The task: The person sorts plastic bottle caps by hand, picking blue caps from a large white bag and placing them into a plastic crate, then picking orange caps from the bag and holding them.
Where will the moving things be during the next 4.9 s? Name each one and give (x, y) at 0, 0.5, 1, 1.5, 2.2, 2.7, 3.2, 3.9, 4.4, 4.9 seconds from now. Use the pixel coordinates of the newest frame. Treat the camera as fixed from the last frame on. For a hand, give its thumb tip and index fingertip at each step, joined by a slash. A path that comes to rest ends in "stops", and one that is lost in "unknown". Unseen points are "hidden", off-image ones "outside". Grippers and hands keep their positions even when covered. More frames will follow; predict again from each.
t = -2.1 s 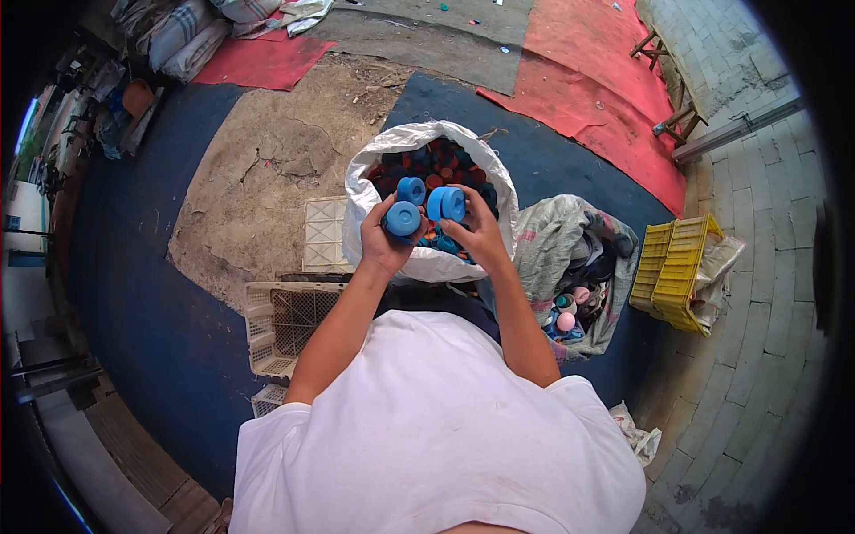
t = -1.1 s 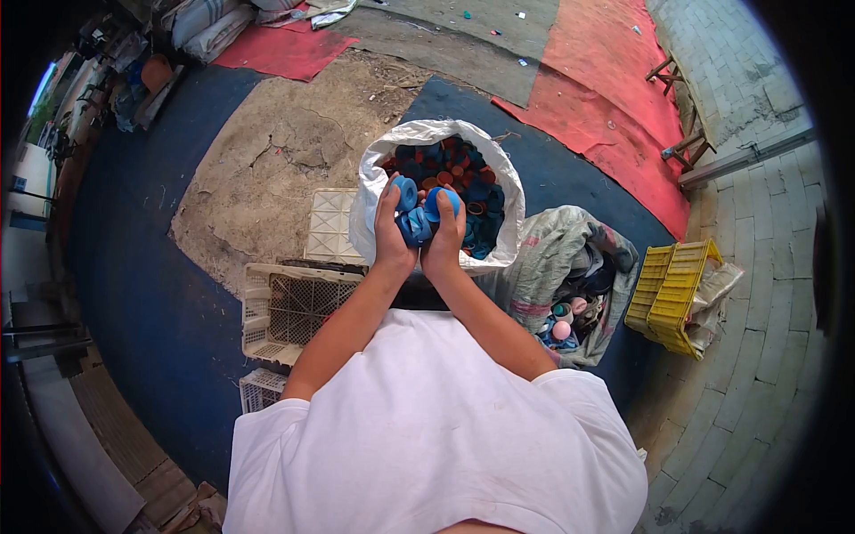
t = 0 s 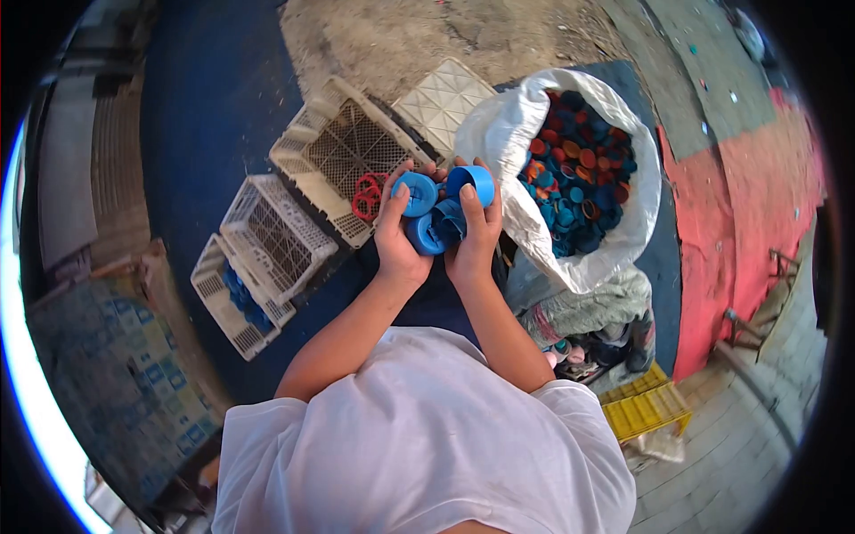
bunch of blue plastic caps: (438, 208) (300, 273) (238, 368) (241, 366) (224, 350) (222, 350) (218, 342) hidden hidden hidden
left hand: (399, 185)/(413, 162) (262, 280)/(271, 251) (221, 380)/(222, 360) (229, 379)/(231, 363) (217, 363)/(216, 353) (213, 355)/(215, 347) (219, 356)/(231, 345) (227, 351)/(229, 345) (241, 320)/(245, 315) (326, 291)/(334, 289)
right hand: (467, 186)/(477, 162) (305, 245)/(304, 218) (222, 359)/(223, 343) (226, 350)/(230, 349) (212, 335)/(218, 336) (213, 341)/(218, 336) (214, 341)/(224, 335) (239, 335)/(244, 331) (297, 317)/(298, 312) (437, 328)/(434, 319)

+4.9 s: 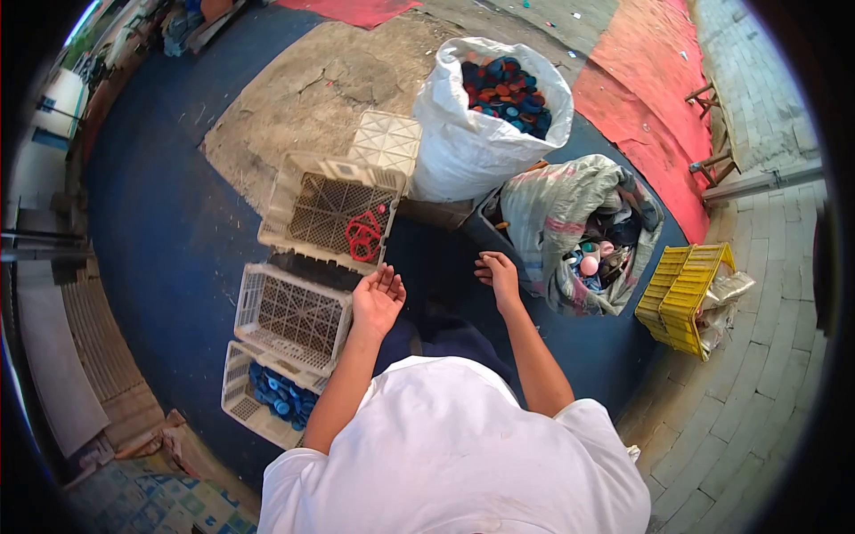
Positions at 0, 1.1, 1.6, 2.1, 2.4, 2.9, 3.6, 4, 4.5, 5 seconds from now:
bunch of blue plastic caps: hidden hidden hidden (489, 90) (455, 88) (436, 100) (441, 107) (443, 108) (464, 97) (472, 93)
left hand: (376, 274)/(383, 268) (428, 110)/(441, 112) (415, 115)/(431, 113) (462, 67)/(467, 65) (457, 77)/(454, 72) (434, 86)/(431, 81) (439, 91)/(437, 87) (441, 92)/(439, 88) (464, 82)/(463, 79) (472, 77)/(474, 75)
right hand: (487, 257)/(480, 255) (524, 107)/(528, 98) (521, 112)/(526, 110) (505, 79)/(495, 82) (483, 75)/(481, 79) (463, 122)/(461, 105) (460, 129)/(459, 108) (463, 123)/(464, 104) (511, 107)/(520, 99) (506, 120)/(517, 105)

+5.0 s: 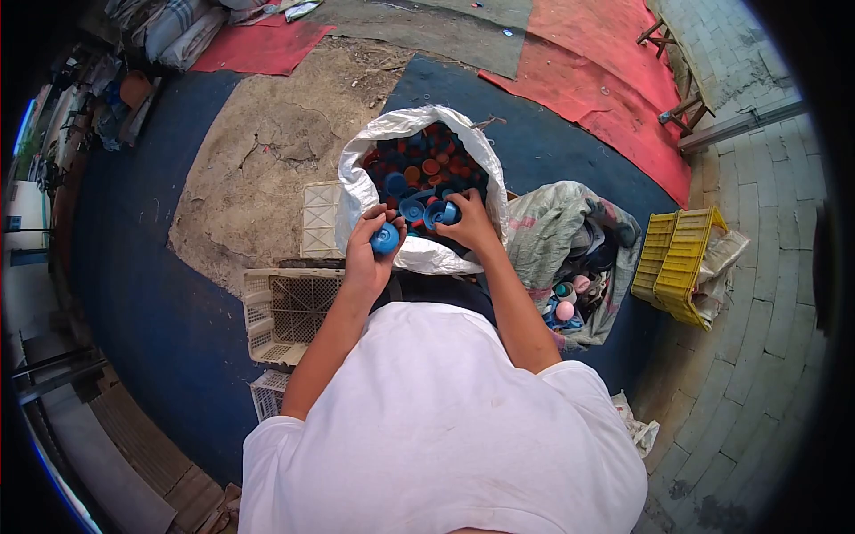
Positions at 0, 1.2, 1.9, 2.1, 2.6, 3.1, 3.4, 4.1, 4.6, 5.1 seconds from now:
bunch of blue plastic caps: (385, 239) (400, 233) (372, 238) (362, 245) (359, 242) (351, 241) (351, 234) (385, 218) (386, 218) (386, 230)
left hand: (379, 218)/(381, 207) (361, 216)/(390, 197) (344, 215)/(374, 196) (337, 220)/(365, 198) (326, 229)/(345, 204) (319, 233)/(335, 203) (319, 227)/(336, 198) (344, 207)/(364, 179) (351, 214)/(368, 183) (346, 227)/(360, 198)
right hand: (438, 227)/(447, 197) (418, 245)/(406, 201) (376, 263)/(359, 207) (361, 282)/(341, 226) (410, 216)/(413, 202) (411, 209)/(416, 202) (444, 175)/(434, 182) (426, 192)/(409, 178) (417, 193)/(409, 173) (425, 197)/(401, 185)

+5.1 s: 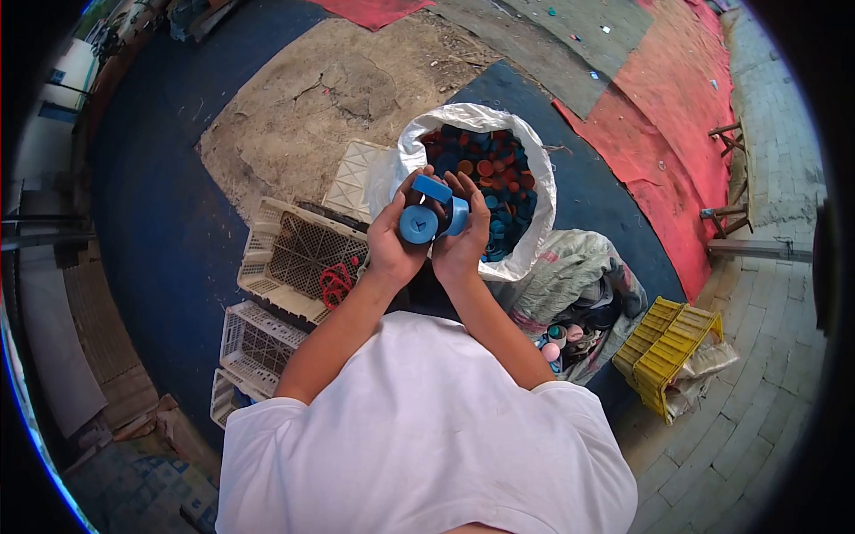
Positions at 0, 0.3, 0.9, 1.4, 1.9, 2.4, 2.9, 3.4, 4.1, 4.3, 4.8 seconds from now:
bunch of blue plastic caps: (432, 211) (401, 228) (293, 348) (280, 466) (276, 464) (249, 451) (244, 445) (249, 444) hidden hidden hidden
left hand: (396, 193)/(419, 171) (368, 214)/(382, 191) (277, 363)/(266, 336) (272, 479)/(264, 469) (272, 476)/(267, 469) (246, 463)/(242, 457) (242, 455)/(239, 448) (255, 462)/(255, 453) (258, 459)/(258, 454) (251, 454)/(252, 448) (284, 425)/(287, 419)
right hand: (483, 195)/(463, 175) (434, 201)/(422, 183) (286, 318)/(272, 321) (264, 457)/(263, 459) (258, 455)/(262, 461) (235, 443)/(239, 448) (232, 441)/(238, 443) (247, 446)/(257, 438) (261, 450)/(265, 447) (276, 446)/(278, 441) (357, 423)/(355, 418)

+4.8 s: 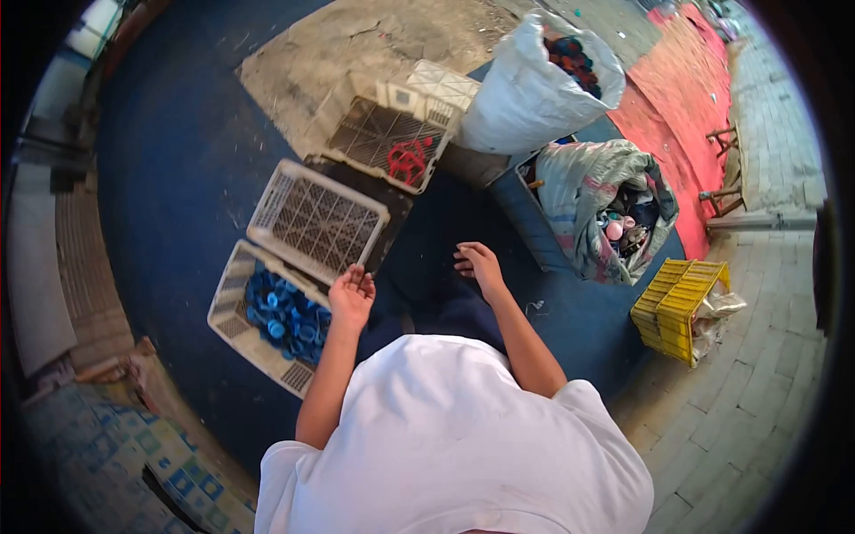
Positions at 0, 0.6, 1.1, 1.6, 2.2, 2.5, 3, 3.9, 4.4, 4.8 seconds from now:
left hand: (347, 272)/(354, 263) (483, 175)/(489, 169) (520, 94)/(526, 96) (553, 44)/(545, 26) (511, 31)/(498, 30) (528, 29)/(509, 22) (519, 23)/(513, 25) (585, 38)/(576, 42) (588, 33)/(584, 40) (581, 26)/(582, 34)
right hand: (464, 248)/(458, 247) (545, 207)/(540, 205) (591, 114)/(595, 102) (561, 78)/(570, 61) (565, 60)/(564, 64) (534, 51)/(534, 39) (522, 56)/(518, 41) (586, 42)/(596, 40) (591, 46)/(602, 46) (590, 38)/(596, 39)

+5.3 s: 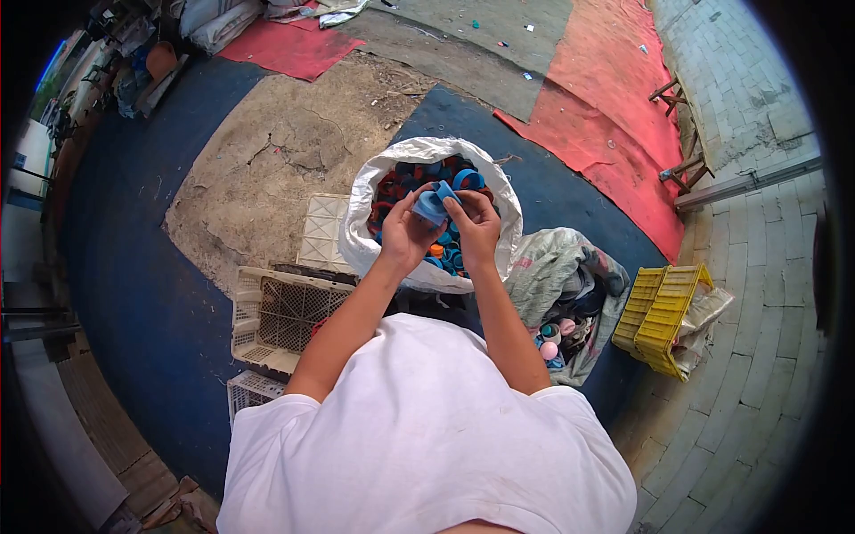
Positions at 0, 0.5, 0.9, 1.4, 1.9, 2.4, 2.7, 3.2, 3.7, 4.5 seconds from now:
bunch of blue plastic caps: (434, 203) (424, 208) (413, 224) (433, 225) (439, 228) (420, 224) (416, 229) (404, 231) (389, 238) (382, 233)
left hand: (411, 195)/(430, 185) (385, 193)/(407, 184) (389, 201)/(408, 186) (428, 214)/(430, 194) (434, 215)/(437, 195) (390, 196)/(424, 184) (381, 203)/(416, 189) (374, 207)/(404, 196) (359, 217)/(390, 203) (352, 213)/(380, 198)
right hand: (448, 202)/(456, 194) (427, 227)/(442, 211) (407, 254)/(417, 238) (464, 216)/(471, 213) (464, 211)/(470, 210) (409, 252)/(425, 232) (428, 221)/(439, 211) (434, 215)/(436, 206) (427, 171)/(441, 169) (446, 179)/(447, 186)

